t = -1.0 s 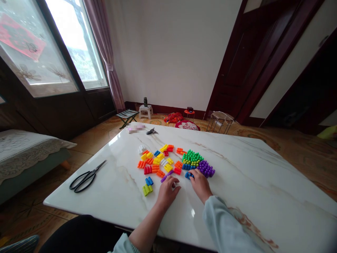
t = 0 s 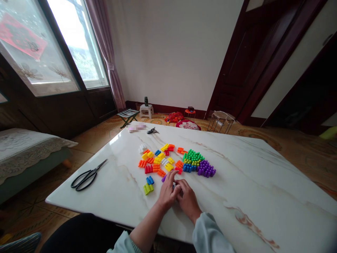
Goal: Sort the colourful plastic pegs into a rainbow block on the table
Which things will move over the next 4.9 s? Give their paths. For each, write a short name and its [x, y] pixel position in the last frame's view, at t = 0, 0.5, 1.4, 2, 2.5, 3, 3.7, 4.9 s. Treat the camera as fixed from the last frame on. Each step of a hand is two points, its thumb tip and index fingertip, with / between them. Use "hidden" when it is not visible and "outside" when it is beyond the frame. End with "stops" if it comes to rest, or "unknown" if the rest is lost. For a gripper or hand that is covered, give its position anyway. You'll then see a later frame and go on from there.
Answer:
blue peg block: hidden [183, 183] [185, 187] [196, 177] [196, 170] stops
blue peg block: [150, 181] [150, 181] [150, 181] [150, 181] [150, 181] [150, 181] [152, 178] [163, 185]
left hand: [180, 185]/[179, 172] [180, 183]/[180, 175] [182, 189]/[185, 187] [180, 188]/[184, 187] [181, 187]/[184, 187] [179, 189]/[184, 189] [151, 183]/[153, 175] [163, 189]/[162, 184]
right hand: [178, 188]/[174, 182] [181, 184]/[182, 182] [186, 189]/[186, 186] [197, 183]/[195, 185] [193, 185]/[192, 176] stops

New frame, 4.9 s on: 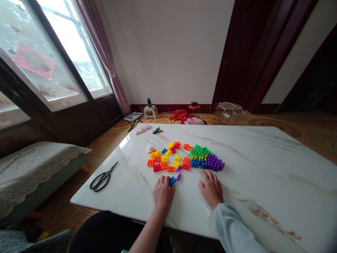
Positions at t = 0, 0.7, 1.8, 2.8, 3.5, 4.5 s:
blue peg block: [172, 181] [196, 182] [196, 170] [194, 178] [195, 178] [196, 171]
left hand: [172, 185]/[171, 180] [185, 178]/[185, 172] [192, 182]/[190, 170] stops
right hand: [202, 179]/[201, 173] [197, 182]/[197, 182] [202, 178]/[199, 178] [197, 179]/[193, 175] [198, 180]/[194, 176] [199, 174]/[200, 178]

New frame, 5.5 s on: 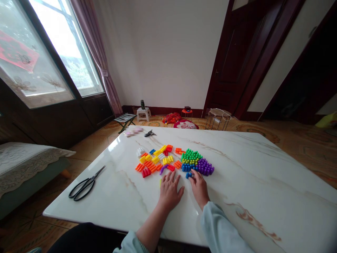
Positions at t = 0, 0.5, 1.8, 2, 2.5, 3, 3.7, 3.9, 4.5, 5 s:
orange peg block: hidden hidden hidden hidden hidden hidden [181, 176] [181, 187] [183, 190] [184, 187]
red peg block: hidden hidden hidden hidden hidden hidden [177, 190] [177, 198] [171, 193] [167, 186]
orange peg block: hidden hidden hidden hidden hidden hidden [180, 185] [176, 185] [167, 187] [168, 174]
left hand: [182, 188]/[181, 176] [182, 188]/[181, 176] [167, 186]/[169, 182] [163, 183]/[167, 180] [177, 155]/[183, 148] [181, 154]/[184, 151] [182, 175]/[183, 182] [184, 188]/[181, 195] [173, 185]/[173, 187] [166, 177]/[164, 168]
right hand: [192, 176]/[191, 172] [188, 180]/[186, 179] [188, 187]/[184, 180] [188, 187]/[184, 180] [189, 189]/[184, 180] [188, 191]/[183, 180] [184, 191]/[188, 174] [182, 197]/[182, 179] [184, 194]/[183, 187] [185, 190]/[184, 181]

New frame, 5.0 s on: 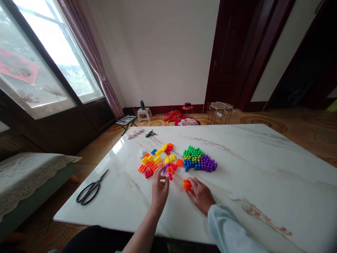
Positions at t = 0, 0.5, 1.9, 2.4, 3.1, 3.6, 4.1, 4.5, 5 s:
red peg block: [171, 185] [167, 179] stops
white peg block: [143, 153] [143, 153] [142, 150] [146, 147] [140, 204] [179, 180] [177, 177] [168, 190] [168, 190]
white peg block: hidden hidden hidden hidden [148, 189] [175, 169] [166, 172] [154, 164] [160, 168]
left hand: [168, 176]/[166, 167] [173, 150]/[170, 142] [144, 152]/[142, 147] [149, 147]/[147, 145] [146, 176]/[152, 174] [182, 163]/[181, 168] [172, 172]/[171, 168] [157, 166]/[158, 158] [164, 196]/[163, 176]
right hand: [188, 188]/[187, 179] [186, 191]/[186, 180] [186, 190]/[185, 182] [187, 187]/[186, 182] [189, 187]/[185, 184] [180, 166]/[179, 164] [184, 176]/[181, 174] [186, 177]/[184, 174] [185, 197]/[182, 182]

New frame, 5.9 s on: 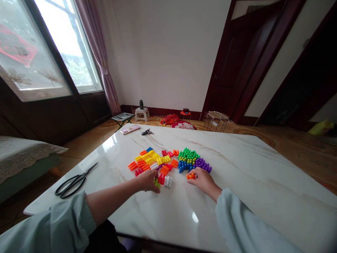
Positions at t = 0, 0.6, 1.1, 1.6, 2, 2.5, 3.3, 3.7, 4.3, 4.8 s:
lime green peg block: [157, 183] [157, 185] [157, 184] [158, 184] [160, 184] [166, 178] [162, 170] stops
orange peg block: [191, 176] [186, 176] [184, 173] stops
red peg block: [162, 179] [162, 179] [162, 179] [162, 179] [167, 181] [176, 178] [175, 186] stops
yellow peg block: hidden hidden hidden hidden hidden hidden hidden [157, 152] [164, 155] [179, 168]
left hand: [159, 193]/[157, 182] [158, 195]/[157, 184] [159, 194]/[158, 183] [159, 193]/[158, 183] [162, 194]/[162, 182] [167, 187]/[165, 182] [155, 160]/[163, 154] [153, 162]/[161, 157] [173, 158]/[165, 159] [180, 170]/[178, 168]
right hand: [190, 180]/[189, 177] [188, 177]/[190, 180] [187, 183]/[187, 179] [186, 184]/[184, 179] [184, 184]/[182, 180] [175, 181]/[175, 180] [181, 186]/[177, 180] [182, 187]/[176, 181] [175, 177]/[173, 170] [177, 174]/[178, 166]

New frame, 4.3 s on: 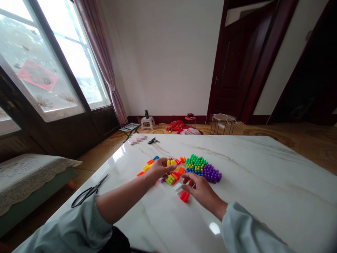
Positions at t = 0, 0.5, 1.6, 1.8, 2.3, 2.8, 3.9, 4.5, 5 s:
yellow peg block: [170, 164] [185, 177] [200, 185] [198, 184] [198, 184] [198, 184] [198, 184] [198, 184] hidden
yellow peg block: hidden hidden [155, 171] [155, 171] [155, 171] [155, 171] [159, 174] [159, 173] [178, 171]
left hand: [179, 166]/[171, 167] [187, 178]/[185, 177] [183, 227]/[194, 211] [183, 224]/[192, 208] [161, 178]/[166, 172] [152, 173]/[157, 166] [155, 177]/[164, 170] [158, 177]/[162, 169] [177, 172]/[179, 168]
right hand: [183, 186]/[181, 179] [184, 183]/[185, 174] [201, 192]/[205, 185] [204, 195]/[209, 194] unknown

